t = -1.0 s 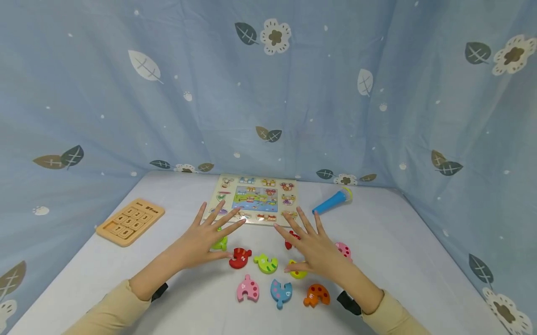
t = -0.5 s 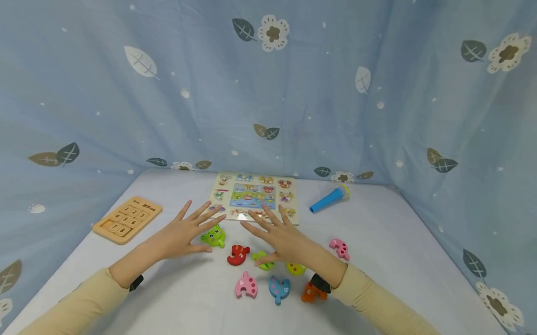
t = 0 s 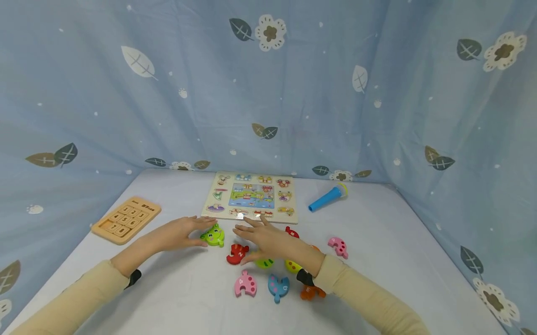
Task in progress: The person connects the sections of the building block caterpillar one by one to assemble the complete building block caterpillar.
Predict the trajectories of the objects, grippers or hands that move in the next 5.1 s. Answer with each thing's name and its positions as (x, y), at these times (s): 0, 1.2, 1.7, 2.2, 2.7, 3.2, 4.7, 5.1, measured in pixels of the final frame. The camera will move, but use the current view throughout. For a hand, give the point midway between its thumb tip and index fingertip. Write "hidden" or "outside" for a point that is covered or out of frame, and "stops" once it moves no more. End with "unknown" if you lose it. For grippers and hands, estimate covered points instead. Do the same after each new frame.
red caterpillar body block: (237, 254) (236, 251) (233, 246) (228, 243) stops
right hand: (233, 249) (229, 256) (225, 249) (220, 246) (220, 248) (220, 248) (253, 257) (270, 265)

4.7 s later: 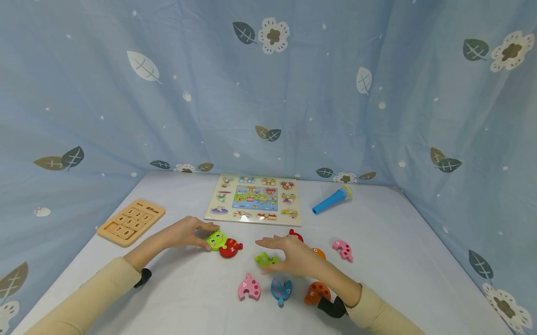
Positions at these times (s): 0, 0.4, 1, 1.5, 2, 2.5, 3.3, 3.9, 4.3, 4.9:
orange spotted caterpillar block: (318, 293) (318, 293) (318, 293) (318, 293) (319, 292) (318, 292) (317, 295) (303, 278) (293, 269) (271, 249)
right hand: (256, 260) (274, 268) (310, 282) (323, 299) (318, 298) (316, 300) (314, 302) (301, 285) (291, 274) (269, 256)

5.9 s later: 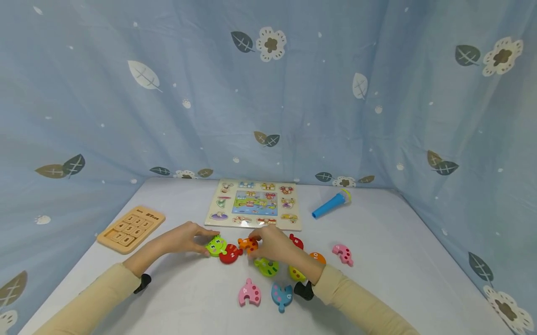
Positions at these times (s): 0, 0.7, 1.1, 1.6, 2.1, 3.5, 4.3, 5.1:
orange spotted caterpillar block: (248, 245) (246, 245) (244, 244) (243, 247) (242, 249) (242, 252) stops
right hand: (245, 252) (242, 252) (240, 252) (238, 255) (240, 256) (251, 268) (248, 297) (246, 302)

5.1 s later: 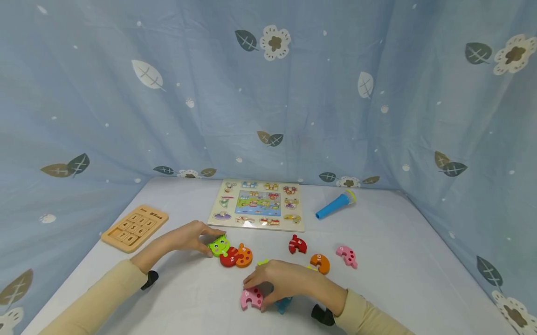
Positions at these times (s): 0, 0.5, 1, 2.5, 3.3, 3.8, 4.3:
orange spotted caterpillar block: (243, 256) (243, 256) (241, 260) (238, 266) stops
pink spotted caterpillar block: (252, 297) (252, 298) (254, 285) (247, 248) (244, 250) stops
right hand: (248, 303) (248, 304) (251, 291) (245, 252) (242, 255) stops

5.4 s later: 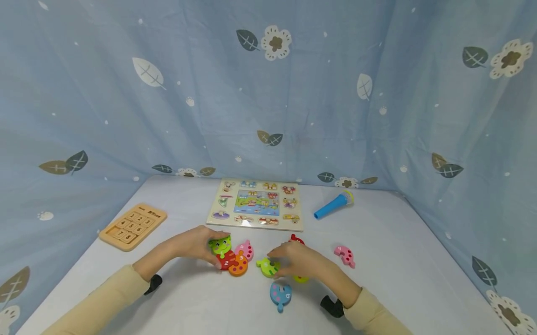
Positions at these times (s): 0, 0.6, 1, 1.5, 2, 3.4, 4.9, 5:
green striped caterpillar block: (268, 267) (268, 265) (264, 261) (261, 262) (258, 263) (267, 256) (255, 248) (255, 248)
right hand: (269, 272) (272, 264) (270, 257) (266, 267) (254, 269) (261, 262) (251, 253) (251, 253)

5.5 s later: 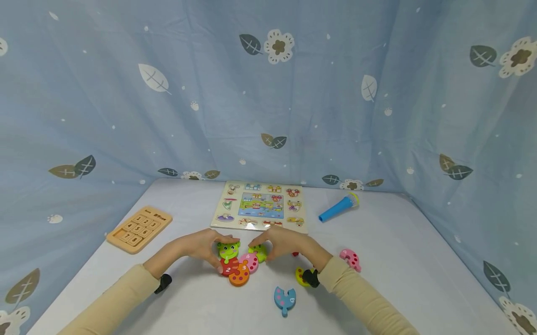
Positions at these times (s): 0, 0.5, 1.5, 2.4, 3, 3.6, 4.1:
blue caterpillar block: (284, 300) (284, 300) (284, 300) (284, 300) (284, 299) (281, 294) (280, 287)
right hand: (253, 259) (254, 259) (268, 263) (287, 297) (291, 314) (283, 301) (274, 291)

